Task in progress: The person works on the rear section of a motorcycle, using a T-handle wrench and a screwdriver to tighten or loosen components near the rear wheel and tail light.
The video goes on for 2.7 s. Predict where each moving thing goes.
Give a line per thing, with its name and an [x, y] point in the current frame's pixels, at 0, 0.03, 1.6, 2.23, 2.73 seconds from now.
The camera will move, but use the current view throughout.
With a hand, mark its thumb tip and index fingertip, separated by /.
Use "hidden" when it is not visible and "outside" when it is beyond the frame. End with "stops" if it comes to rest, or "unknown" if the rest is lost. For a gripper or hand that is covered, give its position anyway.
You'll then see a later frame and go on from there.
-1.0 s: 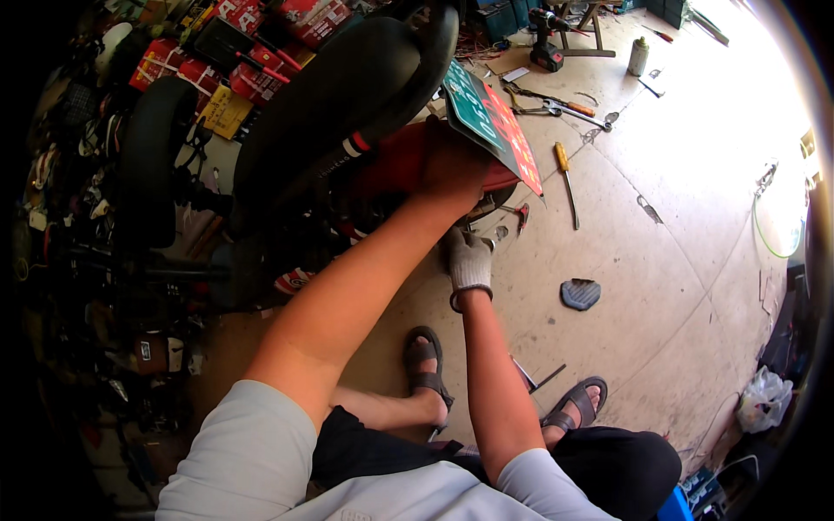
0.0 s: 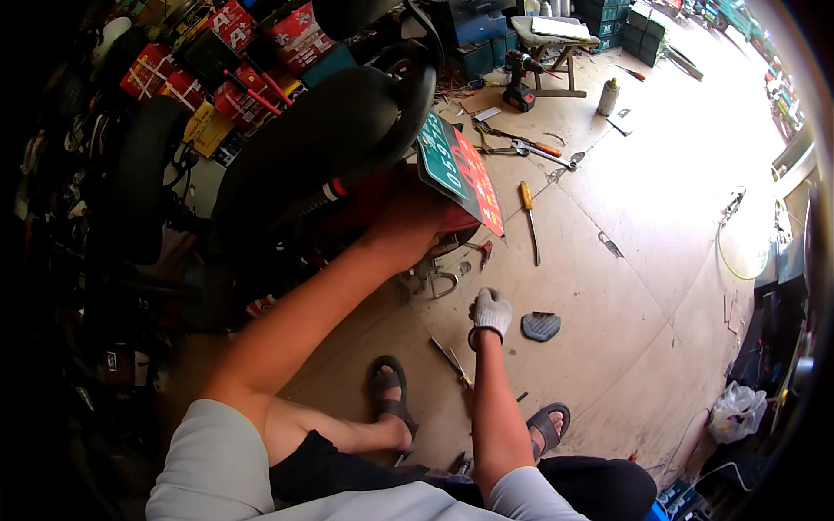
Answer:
T-handle socket wrench: [457, 370] [457, 370] [459, 374] [495, 361] [456, 350]
left hand: [436, 240]/[450, 193] [428, 243]/[442, 196] [405, 248]/[413, 202] [446, 373]/[435, 350] [464, 361]/[465, 363]
right hand: [484, 289]/[481, 291] [490, 288]/[490, 290] [478, 386]/[494, 392] [483, 384]/[487, 392] [452, 382]/[449, 376]

